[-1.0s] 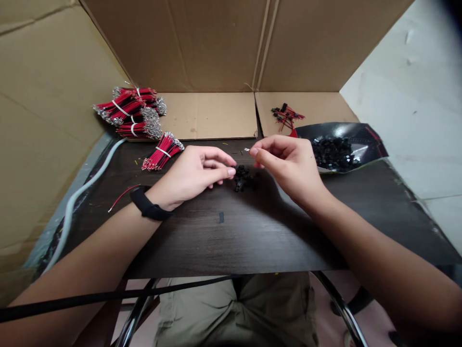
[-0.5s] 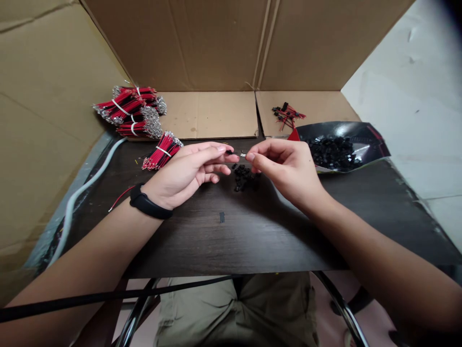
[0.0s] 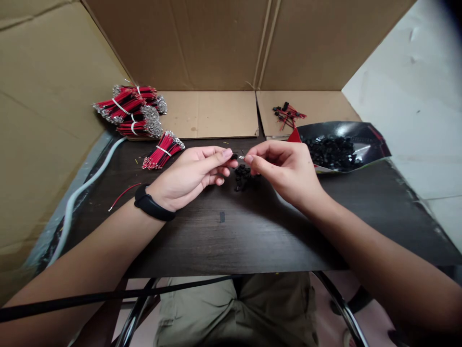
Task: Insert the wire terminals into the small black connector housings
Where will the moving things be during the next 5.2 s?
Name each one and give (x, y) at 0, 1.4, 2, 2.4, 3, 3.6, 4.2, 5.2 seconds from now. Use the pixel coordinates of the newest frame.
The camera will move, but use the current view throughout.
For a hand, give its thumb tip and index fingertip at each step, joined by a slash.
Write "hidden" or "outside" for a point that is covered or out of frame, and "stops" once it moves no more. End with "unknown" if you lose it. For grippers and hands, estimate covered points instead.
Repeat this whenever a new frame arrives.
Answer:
red and black wire pair: (244, 158) (244, 159) (244, 160) (244, 159) (245, 160) (243, 161) (244, 162) (267, 127)
small black connector housing: (234, 156) (236, 158) (237, 159) (237, 158) (240, 160) (240, 160) (240, 161) (255, 126)
left hand: (238, 149)/(234, 162) (239, 159)/(240, 155) (242, 159)/(239, 158) (242, 159)/(240, 157) (246, 163)/(241, 160) (243, 162)/(239, 156) (242, 165)/(241, 159) (235, 152)/(231, 138)
right hand: (245, 158)/(247, 165) (243, 160)/(243, 165) (244, 161)/(245, 167) (243, 160)/(245, 166) (244, 162)/(244, 167) (242, 160)/(245, 167) (241, 161)/(245, 169) (273, 128)/(270, 125)

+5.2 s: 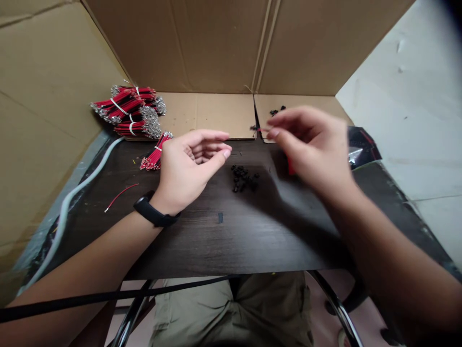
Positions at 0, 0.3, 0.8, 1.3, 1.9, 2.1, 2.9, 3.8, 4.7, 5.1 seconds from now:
tied bundle of red and black wires: (156, 152) (156, 152) (156, 152) (164, 147) (168, 150) (168, 149) (159, 150) stops
red and black wire pair: (266, 129) (299, 105) hidden hidden hidden hidden hidden hidden hidden hidden
small black connector housing: (253, 128) (290, 107) hidden hidden hidden hidden hidden hidden hidden hidden
red wire with metal terminal: hidden hidden hidden hidden (187, 144) (188, 144) (204, 132) (260, 175) (243, 171) (244, 171)
black wire with metal terminal: hidden hidden (178, 166) (178, 166) (178, 166) (178, 166) (178, 166) hidden (240, 165) (241, 163)
left hand: (234, 153)/(230, 139) (232, 154)/(230, 151) (188, 124)/(188, 123) (172, 158)/(163, 141) (174, 156)/(175, 137) (174, 155)/(175, 136) (163, 156)/(164, 136) (191, 154)/(191, 161) (243, 171)/(241, 167) (244, 168)/(241, 164)
right hand: (271, 131)/(269, 128) (300, 110)/(299, 104) (282, 106)/(276, 103) (199, 149)/(185, 151) (192, 140)/(185, 140) (193, 139)/(194, 144) (222, 132)/(219, 136) (245, 166)/(255, 160) (239, 170)/(248, 169) (239, 170)/(248, 169)

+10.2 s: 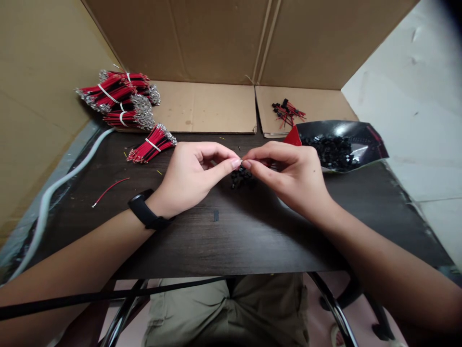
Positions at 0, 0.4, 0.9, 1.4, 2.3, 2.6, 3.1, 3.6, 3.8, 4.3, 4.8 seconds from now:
red wire with metal terminal: (242, 161) (242, 162) (243, 163) (251, 154) (247, 159) (246, 160) (244, 163) (245, 159) stops
black wire with metal terminal: (242, 161) (242, 162) (243, 163) (250, 153) (247, 159) (246, 160) (244, 163) (245, 159) stops
left hand: (242, 162)/(241, 164) (242, 161)/(240, 164) (244, 161)/(240, 165) (228, 168)/(236, 165) (236, 158)/(243, 155) (237, 159)/(245, 157) (237, 165)/(244, 164) (243, 166)/(242, 155) (242, 167)/(242, 159) (241, 165)/(243, 159) (240, 163)/(242, 154)
right hand: (243, 164)/(243, 165) (241, 164)/(242, 166) (236, 166)/(245, 169) (246, 154)/(252, 160) (242, 161)/(246, 164) (244, 162)/(246, 165) (241, 166)/(245, 170) (237, 160)/(245, 164) (235, 162)/(244, 166) (241, 162)/(247, 167) (242, 159)/(245, 159)

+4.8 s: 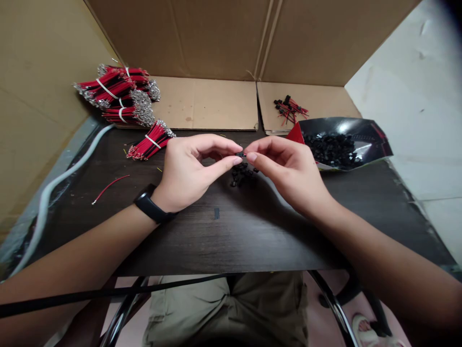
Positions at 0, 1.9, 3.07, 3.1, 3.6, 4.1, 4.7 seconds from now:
tied bundle of red and black wires: (152, 140) hidden (194, 143) (195, 143) (197, 144) (183, 141) (166, 138)
black wire with metal terminal: hidden hidden (218, 149) (216, 148) (221, 147) (242, 118) (258, 151)
right hand: (243, 156)/(246, 156) (203, 139)/(211, 138) (222, 138)/(221, 140) (221, 140)/(220, 141) (224, 140)/(225, 144) (257, 111)/(262, 113) (260, 136)/(267, 138)

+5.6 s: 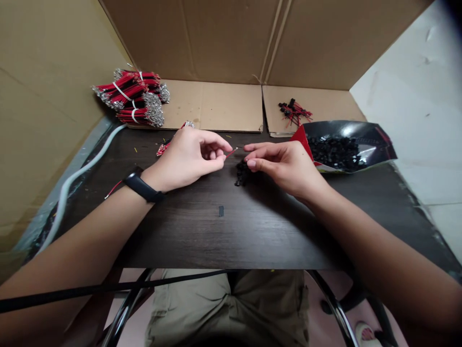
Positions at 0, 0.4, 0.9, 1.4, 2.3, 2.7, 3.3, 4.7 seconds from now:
black wire with metal terminal: (247, 160) (250, 149) (252, 147) (257, 143) (245, 158) (245, 158) (245, 158) (247, 152)
red wire with metal terminal: (242, 167) (233, 174) (233, 173) (240, 146) (247, 171) (245, 166) (244, 159) (246, 151)
left hand: (226, 160)/(233, 156) (230, 156)/(232, 153) (221, 171)/(223, 175) (236, 160)/(238, 157) (246, 158)/(243, 156) (245, 154)/(242, 155) (247, 155)/(243, 154) (247, 153)/(244, 151)
right hand: (244, 164)/(246, 164) (246, 147)/(248, 151) (252, 151)/(250, 147) (252, 149)/(255, 146) (239, 164)/(254, 154) (240, 161)/(252, 156) (238, 163)/(251, 158) (244, 153)/(249, 159)

